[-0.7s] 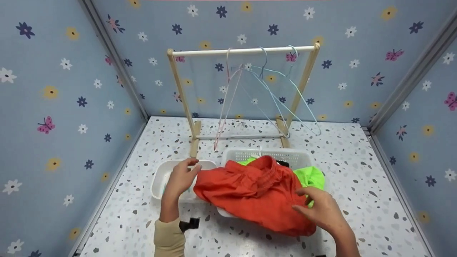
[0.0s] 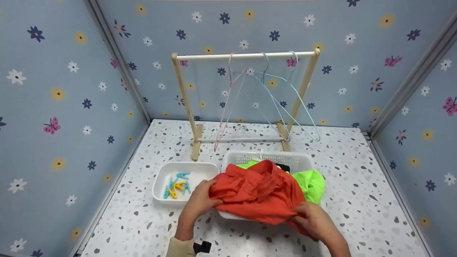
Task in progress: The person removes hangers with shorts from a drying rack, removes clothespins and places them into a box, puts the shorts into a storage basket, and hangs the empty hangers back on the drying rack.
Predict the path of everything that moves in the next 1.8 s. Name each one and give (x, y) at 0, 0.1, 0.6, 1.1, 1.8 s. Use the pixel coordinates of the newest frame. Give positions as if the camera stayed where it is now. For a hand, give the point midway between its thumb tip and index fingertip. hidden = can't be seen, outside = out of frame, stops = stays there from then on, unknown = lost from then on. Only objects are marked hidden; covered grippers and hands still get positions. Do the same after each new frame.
red shorts: (257, 193) (258, 192) (265, 183) (266, 187) (263, 187)
neon green shorts: (310, 184) (310, 184) (294, 206) (291, 210) (300, 190)
left hand: (216, 187) (216, 187) (236, 177) (249, 183) (247, 188)
right hand: (284, 214) (287, 208) (303, 176) (292, 182) (274, 193)

